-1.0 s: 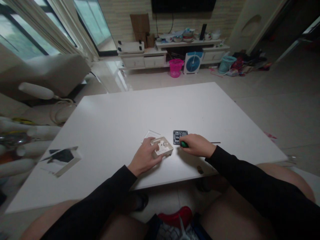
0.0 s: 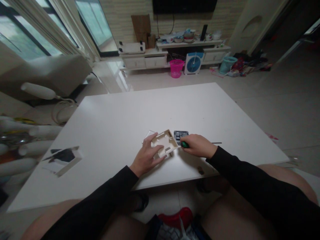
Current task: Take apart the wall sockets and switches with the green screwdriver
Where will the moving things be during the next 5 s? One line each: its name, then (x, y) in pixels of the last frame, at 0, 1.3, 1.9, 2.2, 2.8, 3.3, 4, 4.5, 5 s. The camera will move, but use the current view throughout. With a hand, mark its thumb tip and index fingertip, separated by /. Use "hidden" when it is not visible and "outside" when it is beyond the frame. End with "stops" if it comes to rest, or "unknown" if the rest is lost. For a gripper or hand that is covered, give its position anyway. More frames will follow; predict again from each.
white plastic socket back box: (166, 144) (164, 143) (163, 144) (163, 144) (164, 145) (164, 145) (154, 137) (171, 157) (178, 152)
green-handled screwdriver: (185, 144) (185, 146) (184, 146) (184, 146) (184, 146) (183, 146) (184, 146) (184, 153) (189, 151)
small metal screw: hidden (166, 148) (167, 147) (165, 149) hidden hidden (164, 155) stops
left hand: (164, 155)/(164, 148) (165, 154)/(163, 149) (164, 154)/(166, 144) (163, 155)/(166, 147) (164, 155)/(164, 149) (164, 156)/(164, 149) (154, 143)/(152, 140) (172, 169)/(168, 153) (170, 163)/(171, 147)
right hand: (184, 148)/(184, 147) (183, 149)/(183, 148) (183, 149)/(182, 149) (183, 150)/(182, 149) (183, 150)/(182, 149) (183, 150)/(182, 150) (182, 149)/(180, 146) (181, 164)/(169, 145) (188, 160)/(177, 143)

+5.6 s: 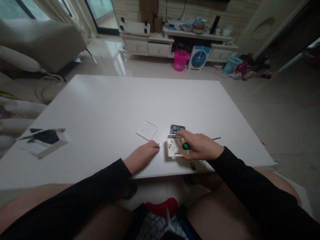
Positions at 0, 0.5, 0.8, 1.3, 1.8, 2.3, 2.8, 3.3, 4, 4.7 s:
white plastic socket back box: (175, 146) (170, 152) (164, 155) (164, 155) (165, 149) (164, 152) (162, 152) hidden hidden hidden
green-handled screwdriver: (186, 147) (180, 152) (178, 154) (181, 154) (179, 153) (183, 133) (191, 126) (183, 167) (184, 150) (181, 147)
dark socket panel with white face: (178, 130) (178, 130) (178, 130) (178, 130) (178, 130) (175, 132) (179, 126) (168, 150) (164, 148) (164, 148)
left hand: (158, 152)/(161, 156) (143, 150)/(143, 155) (140, 148)/(141, 152) (145, 147)/(147, 147) (157, 160)/(162, 152) (158, 166)/(159, 154) (158, 150)/(160, 136) (161, 154)/(161, 148) (159, 149)/(158, 147) (163, 159)/(158, 139)
right hand: (184, 155)/(177, 137) (177, 161)/(170, 142) (170, 165)/(168, 145) (183, 154)/(177, 155) (176, 156)/(175, 154) (179, 135)/(178, 129) (180, 125)/(181, 127) (170, 151)/(166, 151) (175, 137)/(171, 135) (175, 157)/(168, 137)

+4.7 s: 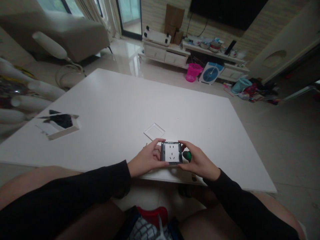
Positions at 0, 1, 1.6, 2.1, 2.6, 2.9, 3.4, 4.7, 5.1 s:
green-handled screwdriver: (187, 155) (183, 157) (183, 158) (192, 149) (208, 143) (209, 144) (211, 147) (204, 143) (203, 143)
small metal screw: hidden hidden hidden (146, 144) hidden hidden hidden (163, 153) (163, 153)
left hand: (169, 164)/(166, 143) (164, 168)/(165, 150) (162, 168)/(165, 149) (145, 141)/(147, 141) (143, 149)/(145, 149) (145, 148)/(145, 150) (154, 149)/(155, 152) (165, 157)/(167, 153) (166, 156)/(167, 151)
right hand: (179, 164)/(176, 143) (177, 168)/(174, 148) (175, 167)/(172, 147) (185, 152)/(183, 141) (204, 147)/(202, 141) (204, 146)/(202, 142) (202, 144)/(205, 133) (201, 144)/(210, 135) (201, 145)/(211, 136)

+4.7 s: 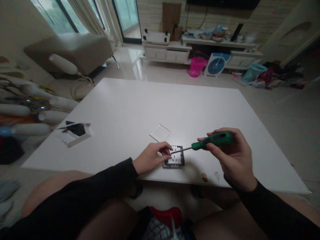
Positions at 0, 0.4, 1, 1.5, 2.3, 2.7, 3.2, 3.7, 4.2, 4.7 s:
green-handled screwdriver: (209, 141) (208, 142) (208, 143) (207, 143) (208, 141) (212, 138) (215, 136) (212, 136) (215, 141) (213, 140)
small metal screw: (169, 154) (169, 154) (169, 155) (169, 154) (172, 157) (180, 154) (183, 153) stops
left hand: (171, 157)/(172, 154) (171, 156)/(172, 152) (171, 157)/(172, 152) (172, 157)/(173, 152) (173, 159)/(175, 155) (172, 167)/(174, 146) (171, 168)/(173, 147) (172, 167)/(174, 149) (170, 163)/(175, 145) (170, 164)/(175, 145)
right hand: (206, 144)/(216, 133) (206, 144)/(216, 134) (207, 145)/(217, 134) (205, 145)/(216, 134) (206, 140)/(212, 126) (208, 138)/(218, 117) (209, 137)/(221, 115) (207, 137)/(218, 118) (205, 144)/(218, 126) (203, 144)/(215, 127)

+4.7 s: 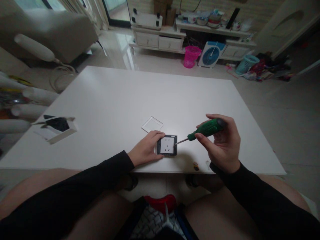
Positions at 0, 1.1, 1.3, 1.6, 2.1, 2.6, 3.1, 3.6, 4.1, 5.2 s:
green-handled screwdriver: (203, 131) (199, 133) (200, 136) (197, 139) (196, 138) (194, 135) (192, 136) (192, 138) (185, 138) (187, 137)
left hand: (163, 156)/(167, 137) (163, 156)/(167, 137) (163, 156)/(167, 137) (163, 156)/(167, 137) (165, 160)/(168, 140) (165, 161)/(169, 142) stops
right hand: (194, 135)/(205, 117) (191, 139)/(202, 121) (189, 143)/(199, 124) (188, 146)/(197, 126) (188, 145)/(194, 123) (186, 142)/(191, 124) (182, 144)/(188, 125) (181, 146)/(190, 126) (176, 147)/(182, 129) (186, 144)/(189, 123)

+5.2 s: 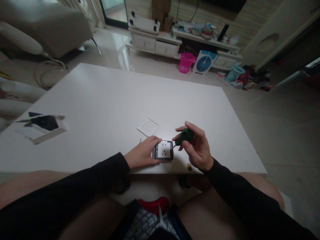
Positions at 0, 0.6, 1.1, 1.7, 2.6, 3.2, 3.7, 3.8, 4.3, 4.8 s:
right hand: (182, 144)/(186, 124) (188, 139)/(184, 125) (189, 137)/(187, 125) (189, 137)/(187, 126) (191, 134)/(186, 124) (187, 136)/(187, 124) (187, 137)/(189, 127) (189, 136)/(189, 126) (192, 137)/(190, 128) (187, 139)/(191, 129)

